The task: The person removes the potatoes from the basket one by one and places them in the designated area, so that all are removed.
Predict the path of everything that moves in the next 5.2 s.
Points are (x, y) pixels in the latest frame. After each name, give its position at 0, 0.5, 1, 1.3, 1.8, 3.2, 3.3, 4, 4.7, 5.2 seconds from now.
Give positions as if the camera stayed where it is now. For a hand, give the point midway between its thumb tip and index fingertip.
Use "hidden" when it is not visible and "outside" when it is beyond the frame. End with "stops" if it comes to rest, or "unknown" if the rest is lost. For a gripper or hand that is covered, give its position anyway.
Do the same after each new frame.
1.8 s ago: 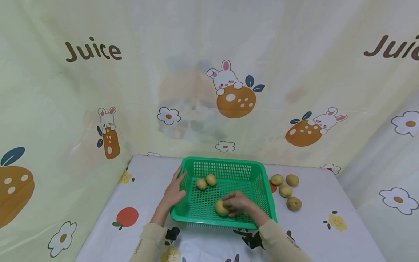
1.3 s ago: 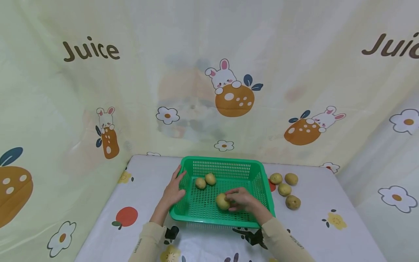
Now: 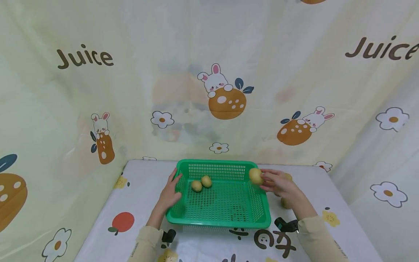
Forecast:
large yellow potato: (256, 176) (279, 182) (290, 195) (292, 199) (297, 206) (298, 214) stops
right hand: (264, 172) (287, 178) (299, 189) (302, 194) (306, 200) (308, 205) (311, 203) (301, 188) (276, 175) (252, 168)

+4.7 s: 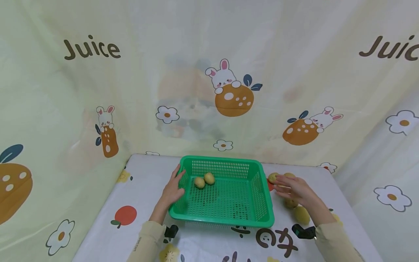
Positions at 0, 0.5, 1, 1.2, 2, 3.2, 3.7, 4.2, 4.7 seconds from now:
small yellow potato: (209, 178) (209, 178) (209, 178) (209, 178) (209, 178) (208, 179) (210, 177) (214, 174) (226, 172)
right hand: (280, 175) (256, 167) (236, 167) (231, 168) (220, 171) (217, 176) (219, 174) (223, 172) (234, 169)

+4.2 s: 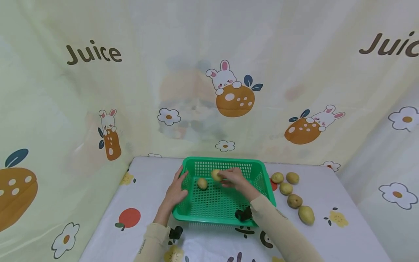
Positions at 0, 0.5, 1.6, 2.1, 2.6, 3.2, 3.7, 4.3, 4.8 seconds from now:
small yellow potato: (217, 175) (228, 172) (264, 177) (282, 193) (283, 208) (286, 217) stops
right hand: (225, 173) (236, 169) (272, 175) (289, 190) (289, 206) (294, 214) (292, 215) (302, 206) (293, 189)

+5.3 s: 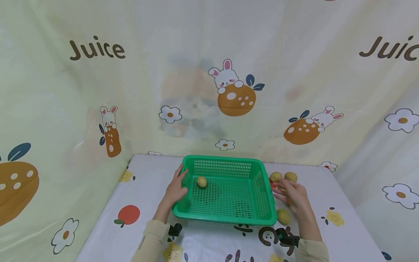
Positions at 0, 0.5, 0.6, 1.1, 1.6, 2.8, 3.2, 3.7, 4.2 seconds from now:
right hand: (281, 176) (263, 171) (259, 170) (241, 171) (227, 168) (210, 175) (207, 177) (210, 177) (213, 174)

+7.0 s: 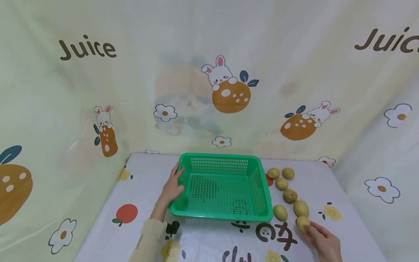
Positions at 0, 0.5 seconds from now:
right hand: (307, 219) (307, 228)

